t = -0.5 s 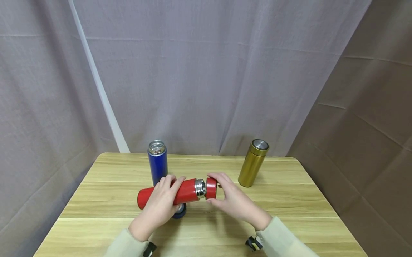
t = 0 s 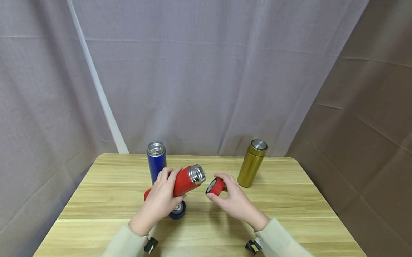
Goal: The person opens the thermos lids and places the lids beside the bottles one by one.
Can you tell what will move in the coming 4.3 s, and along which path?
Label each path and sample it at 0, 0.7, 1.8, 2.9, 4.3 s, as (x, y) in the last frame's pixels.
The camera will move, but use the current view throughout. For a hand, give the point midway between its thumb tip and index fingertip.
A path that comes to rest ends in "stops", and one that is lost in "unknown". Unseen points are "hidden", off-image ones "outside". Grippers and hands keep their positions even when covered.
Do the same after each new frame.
red thermos bottle: (177, 185) (193, 166) stops
red thermos lid: (216, 187) (210, 198) (206, 202) (207, 204) (213, 207)
left hand: (191, 181) (203, 162) (203, 162) (201, 164) (229, 174)
right hand: (217, 184) (213, 195) (208, 202) (211, 204) (261, 164)

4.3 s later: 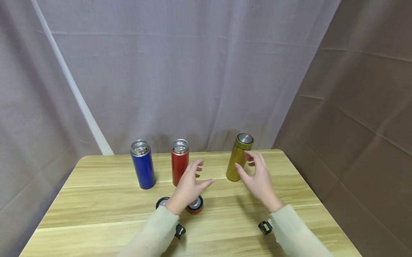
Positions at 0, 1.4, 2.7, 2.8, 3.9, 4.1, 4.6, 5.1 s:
gold thermos bottle: (237, 162) (237, 163) (201, 183) (200, 184) (194, 191) (194, 192) (194, 195) (189, 190)
gold thermos lid: (244, 141) (244, 148) (218, 166) (218, 167) (214, 176) (215, 178) (215, 181) (210, 176)
left hand: (216, 169) (244, 163) (215, 178) (213, 179) (204, 189) (205, 191) (207, 200) (202, 187)
right hand: (247, 158) (250, 151) (225, 161) (225, 162) (218, 174) (219, 175) (216, 180) (215, 171)

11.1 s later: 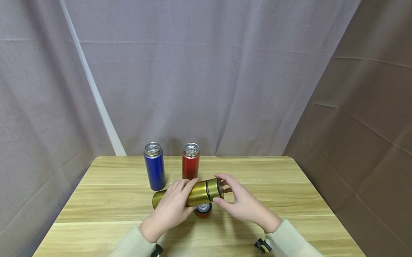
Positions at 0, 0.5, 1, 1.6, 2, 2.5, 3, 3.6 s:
gold thermos bottle: (183, 195) (185, 197) (184, 197) (184, 195) (191, 191) (216, 175) (224, 165) (223, 166)
gold thermos lid: (216, 189) (217, 192) (217, 192) (218, 190) (230, 186) (240, 197) (243, 203) (241, 205)
left hand: (203, 191) (205, 194) (204, 193) (203, 190) (206, 187) (228, 171) (233, 161) (231, 162)
right hand: (221, 186) (221, 185) (220, 189) (223, 188) (233, 183) (242, 194) (247, 200) (244, 202)

